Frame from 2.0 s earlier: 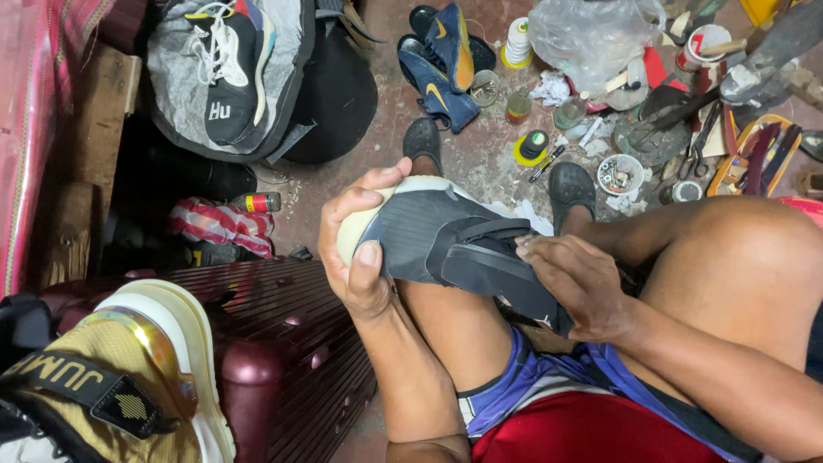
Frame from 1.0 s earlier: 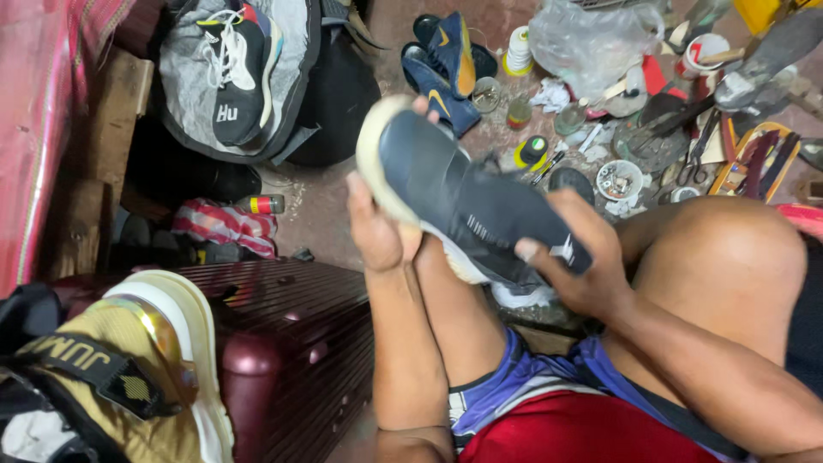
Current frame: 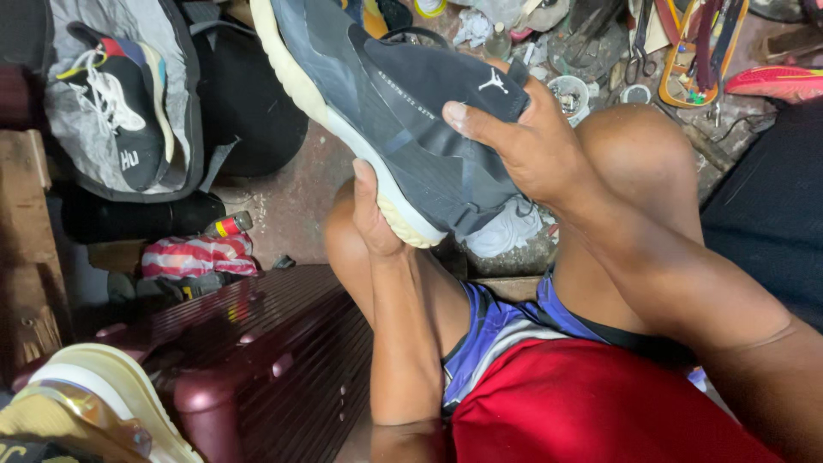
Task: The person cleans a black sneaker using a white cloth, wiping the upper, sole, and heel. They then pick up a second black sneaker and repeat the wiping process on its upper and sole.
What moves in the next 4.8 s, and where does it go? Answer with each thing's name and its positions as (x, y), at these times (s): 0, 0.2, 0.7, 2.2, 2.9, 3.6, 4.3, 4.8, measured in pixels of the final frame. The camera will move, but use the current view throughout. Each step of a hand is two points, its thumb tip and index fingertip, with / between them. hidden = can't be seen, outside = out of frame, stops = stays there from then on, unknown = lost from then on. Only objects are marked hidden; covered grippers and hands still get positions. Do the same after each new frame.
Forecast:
black Jordan sneaker upper: (405, 118) (408, 115) (414, 121) (342, 180) (291, 249) (282, 222) (304, 233) (329, 203)
cream and white shoe sole: (341, 131) (340, 136) (349, 136) (299, 204) (316, 172) (337, 163) (346, 162) (347, 131)
left hand: (353, 163)/(388, 127) (405, 195)/(363, 117) (405, 173)/(369, 139) (312, 209)/(348, 159) (269, 223)/(344, 178) (275, 213)/(353, 167) (266, 212)/(342, 156) (305, 246)/(336, 166)
right hand: (451, 117)/(438, 81) (456, 134)/(445, 87) (435, 170)/(440, 94) (444, 236)/(418, 123) (396, 329)/(391, 225) (380, 322)/(383, 191) (395, 307)/(381, 206) (424, 278)/(400, 186)

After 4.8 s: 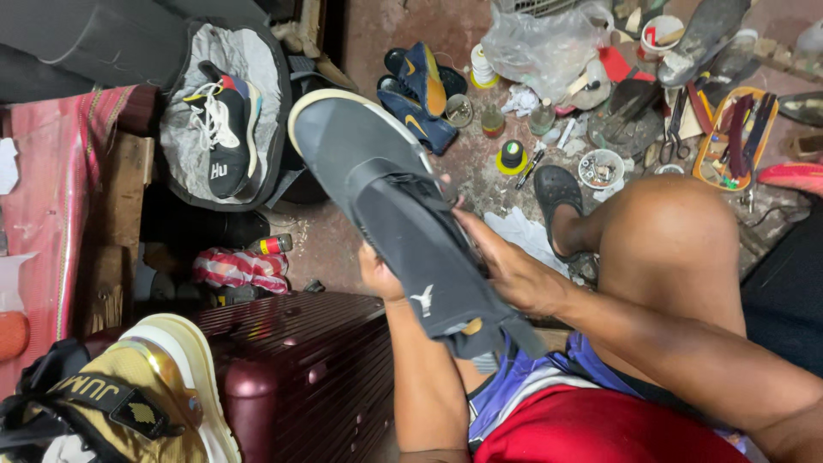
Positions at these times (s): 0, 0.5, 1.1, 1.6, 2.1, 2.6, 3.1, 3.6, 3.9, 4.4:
black Jordan sneaker upper: (392, 212) (420, 282) (478, 365) (473, 372) (472, 377) (482, 376) (463, 375) (452, 398) (461, 377) (471, 375)
cream and white shoe sole: (418, 154) (331, 272) (399, 331) (386, 315) (392, 331) (413, 331) (423, 284) (456, 329) (478, 316) (485, 315)
left hand: (367, 245)/(401, 183) (309, 275)/(320, 186) (399, 342)/(396, 262) (394, 341)/(396, 279) (367, 300)/(407, 277) (393, 294)/(432, 273) (395, 333)/(394, 275) (367, 367)/(354, 318) (381, 322)/(399, 266) (437, 335)/(395, 261)
right hand: (469, 284)/(451, 208) (503, 331)/(448, 279) (558, 444)/(500, 355) (549, 444)/(499, 354) (560, 432)/(563, 378) (526, 438)/(543, 404) (533, 403)/(537, 366) (509, 372)/(483, 355) (524, 361)/(499, 348) (533, 406)/(490, 353)

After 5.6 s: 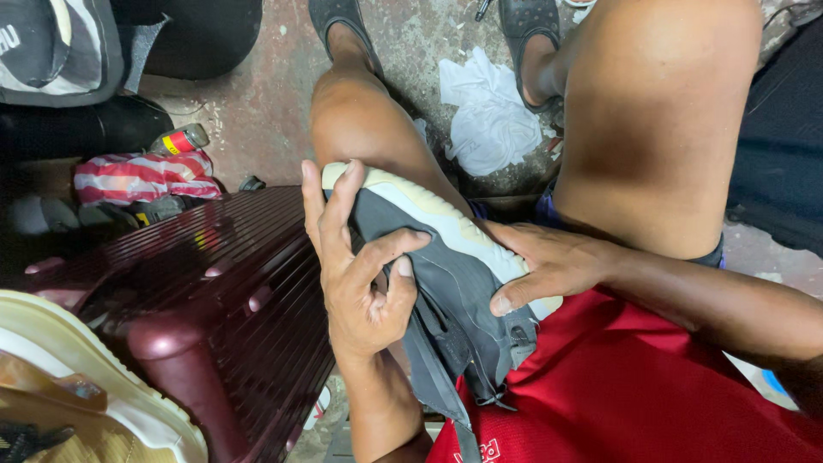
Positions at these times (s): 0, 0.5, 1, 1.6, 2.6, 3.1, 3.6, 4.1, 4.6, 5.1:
black Jordan sneaker upper: (444, 289) (442, 290) (442, 289) (437, 286) (432, 291) (422, 288) (426, 291) (427, 275) (358, 255) (259, 60)
cream and white shoe sole: (450, 225) (448, 226) (448, 225) (445, 220) (443, 222) (443, 224) (437, 219) (451, 214) outside (714, 83)
left hand: (408, 251)/(420, 237) (410, 254)/(413, 241) (411, 252)/(392, 212) (429, 248)/(317, 170) (405, 266)/(302, 182) (396, 276)/(290, 198) (385, 273)/(314, 195) (410, 303)/(357, 223) (401, 233)/(405, 142) (322, 192)/(382, 161)
right hand: (499, 310)/(456, 246) (499, 313)/(453, 239) (498, 313)/(454, 238) (491, 276)/(452, 223) (500, 258)/(467, 229) (501, 261)/(465, 223) (501, 260)/(465, 219) (494, 257)/(459, 224) (761, 228)/(676, 129) (683, 111)/(659, 110)

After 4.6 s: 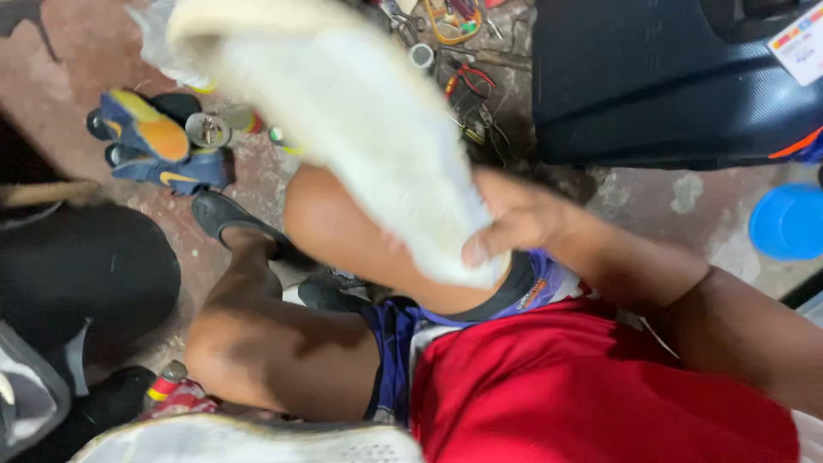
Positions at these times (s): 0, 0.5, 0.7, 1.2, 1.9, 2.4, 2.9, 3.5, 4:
black Jordan sneaker upper: (251, 445) (81, 365) (87, 353) (90, 347) (100, 306) (263, 326) (272, 297) (278, 301) (281, 296)
cream and white shoe sole: (360, 129) (475, 114) (488, 118) (487, 73) (437, 88) stops
small white cloth wad: hidden hidden hidden hidden hidden (473, 132) (381, 146) (186, 321) (199, 321)
left hand: (279, 402)/(251, 323) (204, 407)/(223, 366) (183, 398)/(202, 379) (159, 371)/(170, 380) (151, 350)/(193, 308) (234, 353)/(209, 296) (250, 331)/(205, 268) (261, 326)/(199, 281) (275, 312)/(207, 276)
right hand: (471, 271)/(398, 224) (481, 132)/(471, 137) (491, 126)/(479, 129) (490, 88)/(485, 82) (458, 128)/(450, 114) (468, 129)/(475, 126) (381, 145)/(373, 126) (199, 319)/(163, 317) (216, 318)/(185, 318)

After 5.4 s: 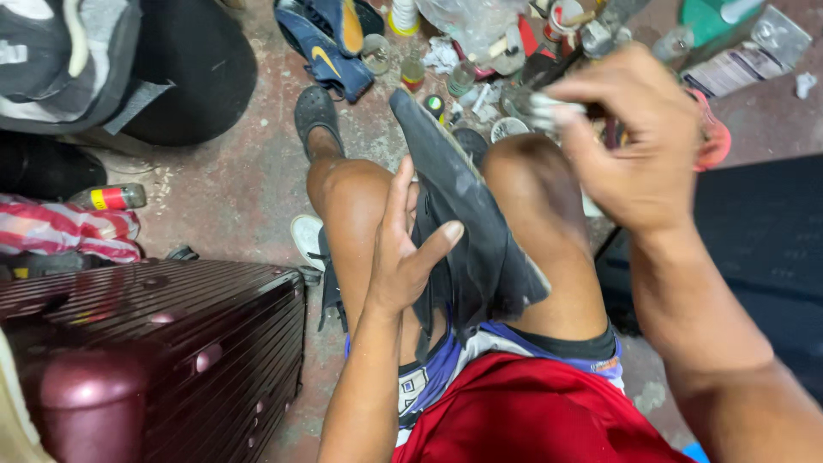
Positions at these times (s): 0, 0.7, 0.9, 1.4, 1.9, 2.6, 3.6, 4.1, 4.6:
black Jordan sneaker upper: (469, 225) (386, 250) (365, 273) (312, 148) (366, 114) (397, 263) (448, 249) (464, 247) (453, 224)
cream and white shoe sole: (612, 184) (612, 184) (612, 184) (612, 184) (654, 181) (661, 164) (658, 156) (562, 177) (542, 180)
left hand: (458, 232)/(413, 158) (327, 280)/(388, 197) (355, 259)/(443, 224) (315, 188)/(373, 225) (360, 170)/(427, 211) (370, 243)/(453, 198) (420, 255)/(404, 185) (446, 249)/(410, 160) (462, 241)/(409, 158)
right hand: (551, 108)/(553, 100) (574, 247)/(574, 229) (585, 241)/(578, 227) (609, 189)/(585, 194) (608, 181)/(593, 186) (619, 228)/(633, 228) (676, 236)/(653, 184) (609, 283)/(577, 221) (520, 301)/(521, 223)

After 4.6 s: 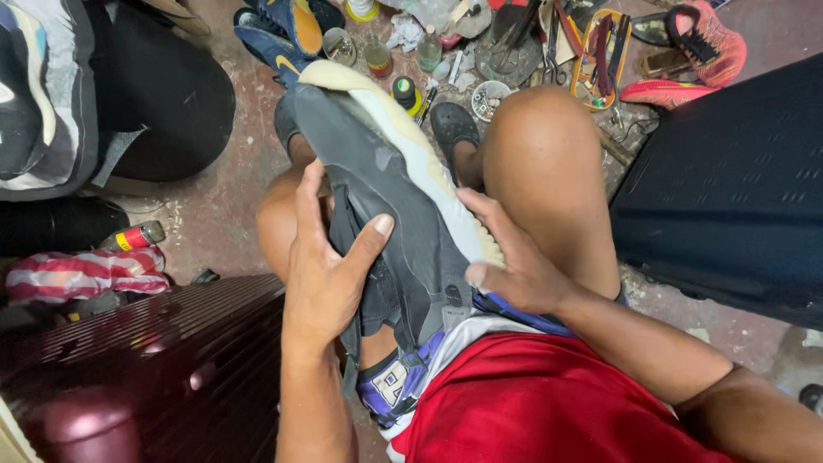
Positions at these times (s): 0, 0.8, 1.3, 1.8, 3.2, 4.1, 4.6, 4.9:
black Jordan sneaker upper: (386, 212) (430, 173) (397, 141) (397, 125) (408, 144) (399, 133) (387, 132) (337, 140)
cream and white shoe sole: (418, 157) (381, 207) (355, 161) (345, 152) (353, 165) (351, 144) (351, 180) (381, 232)
left hand: (385, 227)/(328, 162) (348, 169)/(393, 126) (330, 120)/(339, 93) (296, 131)/(337, 90) (321, 140)/(356, 113) (331, 144)/(344, 108) (326, 148)/(363, 116) (296, 158)/(338, 111)
right hand: (467, 270)/(464, 196) (511, 259)/(501, 182) (445, 194)/(436, 137) (448, 184)/(437, 127) (454, 179)/(445, 139) (453, 152)/(435, 107) (413, 93)/(391, 106) (342, 52)/(362, 108)

